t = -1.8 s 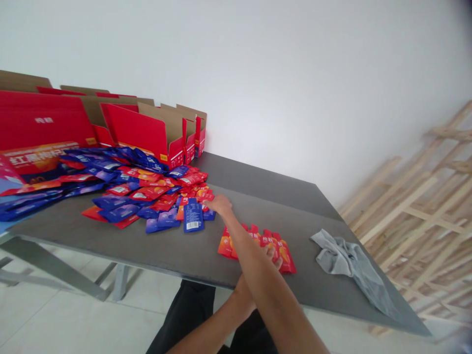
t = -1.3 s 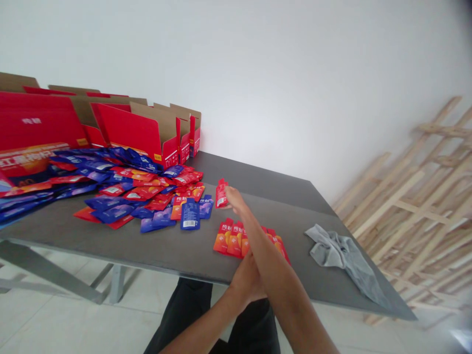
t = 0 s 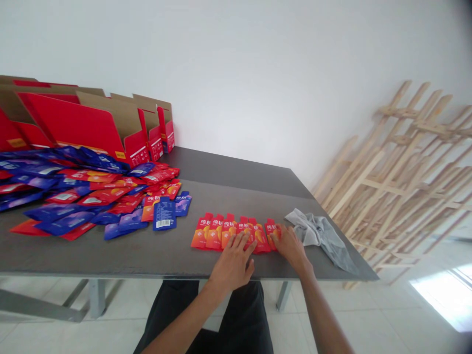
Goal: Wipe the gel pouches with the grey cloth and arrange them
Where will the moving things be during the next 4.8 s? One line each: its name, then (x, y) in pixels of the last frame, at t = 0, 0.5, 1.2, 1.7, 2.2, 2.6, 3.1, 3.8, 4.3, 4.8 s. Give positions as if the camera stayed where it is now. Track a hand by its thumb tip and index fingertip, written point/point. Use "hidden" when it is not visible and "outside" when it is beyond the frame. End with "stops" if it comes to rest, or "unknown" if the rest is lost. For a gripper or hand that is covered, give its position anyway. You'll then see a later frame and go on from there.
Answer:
red gel pouch: (272, 235) (263, 236) (264, 240) stops
red gel pouch: (173, 189) (173, 189) (173, 189) (173, 189) (189, 182) (224, 200) (216, 225) (214, 231) stops
left hand: (255, 261)/(257, 243) (254, 261)/(257, 243) (256, 262)/(257, 244) (254, 264)/(258, 245) (258, 267)/(263, 245) (207, 245)/(211, 229) (202, 245)/(202, 234) (202, 246)/(200, 232) (211, 254)/(211, 240) (212, 257)/(214, 236)
right hand: (272, 233)/(276, 227) (269, 232)/(267, 228) (235, 207)/(232, 201) (172, 190)/(180, 193) (190, 182)/(192, 184) (233, 200)/(233, 206) (224, 222)/(222, 229) (221, 228)/(224, 234) (167, 213)/(176, 207) (144, 212)/(161, 195)

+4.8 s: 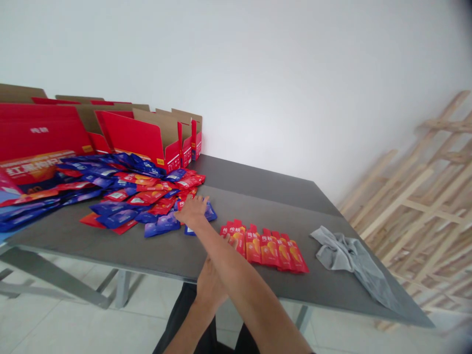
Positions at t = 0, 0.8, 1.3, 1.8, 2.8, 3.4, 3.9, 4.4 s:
red gel pouch: (181, 206) (226, 196) (250, 242) stops
red gel pouch: hidden hidden hidden hidden (167, 204) (167, 204) (165, 205) (219, 202)
blue gel pouch with barcode: (192, 224) (210, 232) (210, 232) (210, 232) (207, 229) (206, 217) stops
left hand: (236, 265)/(237, 244) (235, 260)/(236, 241) (235, 260)/(237, 239) (235, 260)/(237, 240) (242, 273)/(245, 264) (246, 276)/(251, 254) (243, 274)/(250, 254) (243, 271)/(251, 253)
right hand: (175, 213)/(190, 199) (220, 189)/(230, 182) (245, 232)/(255, 224) unknown

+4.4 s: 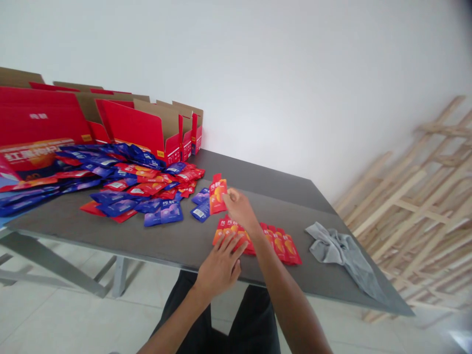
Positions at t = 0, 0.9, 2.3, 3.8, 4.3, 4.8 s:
red gel pouch: (218, 195) (278, 238) (273, 238) (279, 244) (279, 244) hidden
red gel pouch: (187, 189) (187, 189) (187, 189) (193, 185) (227, 200) (261, 232)
left hand: (239, 262)/(247, 245) (243, 258)/(254, 243) (245, 261)/(257, 245) (249, 266)/(255, 246) (245, 261)/(254, 245) (236, 246)/(245, 244)
right hand: (225, 196)/(226, 204) (275, 241)/(274, 244) (261, 239)/(261, 227) (194, 198)/(190, 194) (236, 186)/(232, 180) (281, 221)/(285, 226)

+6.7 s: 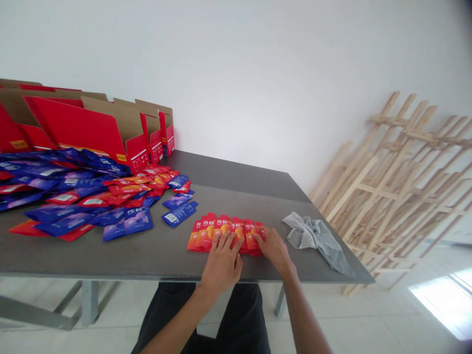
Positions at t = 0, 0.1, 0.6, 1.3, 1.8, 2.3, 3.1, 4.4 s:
red gel pouch: hidden hidden (134, 190) (130, 192) (154, 201) (207, 218) (263, 237) (262, 235)
left hand: (238, 254)/(244, 240) (239, 257)/(246, 241) (227, 259)/(235, 242) (233, 263)/(232, 238) (236, 264)/(237, 241) (229, 260)/(232, 237) (228, 259)/(231, 237) (141, 182)/(132, 181)
right hand: (257, 234)/(258, 230) (261, 229)/(261, 225) (210, 203)/(207, 201) (121, 200)/(123, 203) (172, 201)/(169, 207) unknown

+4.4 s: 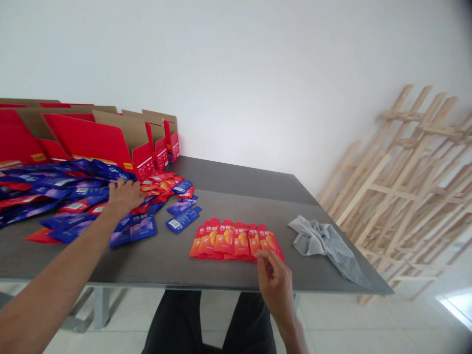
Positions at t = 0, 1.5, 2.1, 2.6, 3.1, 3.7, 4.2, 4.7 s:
red gel pouch: (131, 192) (234, 239) (219, 234) (223, 237) (222, 239) (221, 239) hidden hidden
left hand: (147, 189)/(139, 188) (212, 251)/(213, 230) (215, 250)/(214, 233) (216, 252)/(217, 235) (216, 252)/(216, 237) (215, 250)/(213, 232) (211, 252)/(209, 232) (211, 254)/(209, 235)
right hand: (261, 258)/(254, 261) (242, 238)/(247, 248) (228, 229)/(235, 239) (233, 231)/(234, 239) (229, 233)/(234, 237) (202, 209)/(203, 215) (189, 197)/(193, 198) (180, 198)/(191, 189)

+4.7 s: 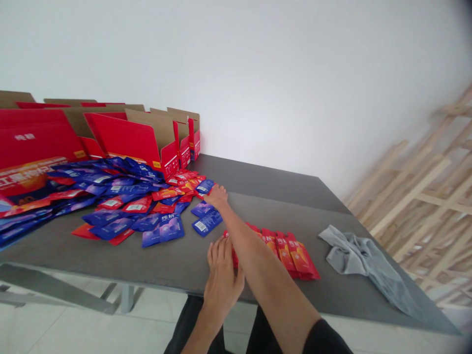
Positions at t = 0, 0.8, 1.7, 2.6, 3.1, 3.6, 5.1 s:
red gel pouch: (204, 195) (209, 193) (228, 254) (278, 246) (265, 247) stops
blue gel pouch with barcode: (205, 187) (209, 184) (219, 184) stops
left hand: (239, 261)/(236, 240) (238, 256)/(234, 237) (217, 253)/(221, 245) (256, 243)/(259, 243) (255, 254)/(260, 245) (255, 256)/(259, 245) (222, 231)/(226, 221)
right hand: (203, 197)/(213, 188) (211, 193)/(210, 191) (240, 283)/(234, 274) (282, 245)/(289, 256) (271, 242)/(279, 256) (269, 243)/(274, 242) (272, 244)/(267, 237)

